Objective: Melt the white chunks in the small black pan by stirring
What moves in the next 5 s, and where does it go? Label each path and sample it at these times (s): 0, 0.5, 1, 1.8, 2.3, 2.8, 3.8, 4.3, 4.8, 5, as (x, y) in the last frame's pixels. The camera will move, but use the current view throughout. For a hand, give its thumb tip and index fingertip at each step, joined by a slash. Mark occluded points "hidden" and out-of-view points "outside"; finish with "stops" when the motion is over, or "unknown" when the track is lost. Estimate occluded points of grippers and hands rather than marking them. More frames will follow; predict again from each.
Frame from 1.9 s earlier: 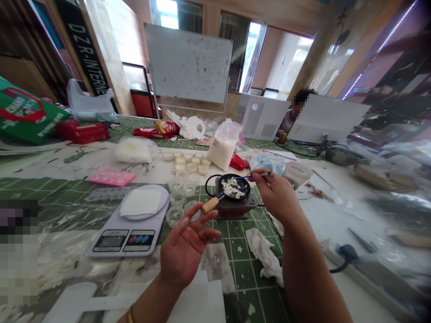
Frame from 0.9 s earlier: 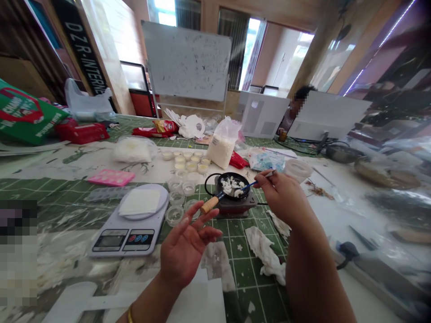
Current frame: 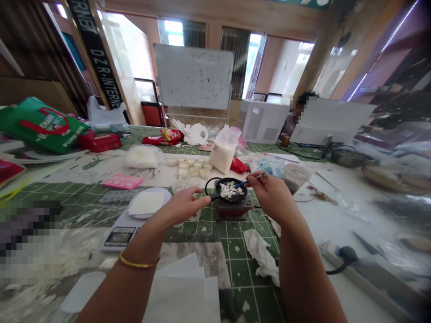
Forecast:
thin blue metal stirring spoon: (247, 181) (243, 184) (236, 186) (248, 182) (245, 184) (246, 182) (245, 180) (246, 181) (244, 183) (241, 184)
left hand: (211, 197)/(204, 195) (206, 198)/(198, 207) (206, 193)/(197, 204) (208, 196)/(202, 200) (207, 193)/(197, 203) (207, 194)/(202, 200) (207, 195)/(198, 204) stops
right hand: (250, 178)/(246, 184) (244, 181)/(242, 188) (241, 181)/(238, 186) (252, 178)/(250, 183) (245, 179)/(241, 185) (249, 178)/(246, 184) (249, 177)/(246, 181) (248, 178)/(245, 181) (247, 179)/(244, 185) (243, 181)/(241, 187)

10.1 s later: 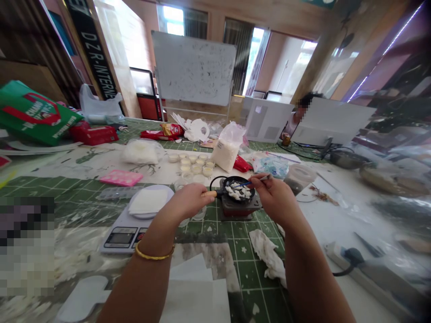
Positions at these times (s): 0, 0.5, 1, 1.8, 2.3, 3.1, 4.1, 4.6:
right hand: (252, 180)/(248, 183) (255, 180)/(251, 183) (262, 178)/(260, 183) (253, 184)/(249, 191) (260, 177)/(256, 180) (254, 182)/(250, 183) (252, 182)/(247, 184) (262, 178)/(258, 180)

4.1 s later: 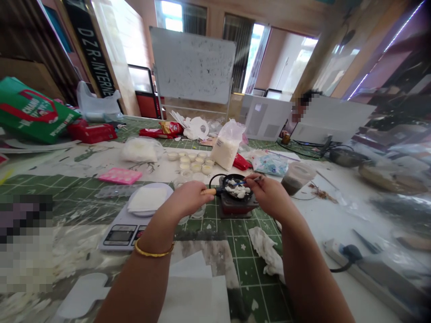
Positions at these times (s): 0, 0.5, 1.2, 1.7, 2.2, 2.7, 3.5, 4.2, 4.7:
thin blue metal stirring spoon: (247, 183) (259, 178) (246, 179) (253, 182) (254, 186) (260, 179) (253, 185) (254, 179) (251, 184)
right hand: (252, 180)/(247, 182) (261, 176)/(258, 178) (251, 179)/(246, 179) (254, 179)/(249, 182) (258, 181)/(255, 190) (262, 175)/(259, 179) (255, 180)/(251, 185) (257, 177)/(252, 179) (258, 180)/(253, 185)

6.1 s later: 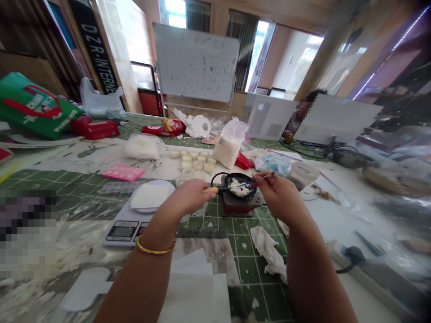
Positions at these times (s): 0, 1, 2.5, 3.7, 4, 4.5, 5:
thin blue metal stirring spoon: (253, 182) (262, 175) (251, 183) (256, 183) (254, 184) (258, 178) (252, 180)
right hand: (256, 177)/(251, 182) (265, 173)/(261, 177) (255, 178)/(249, 187) (258, 178)/(255, 187) (257, 180)/(253, 188) (259, 176)/(255, 179) (256, 177)/(253, 181)

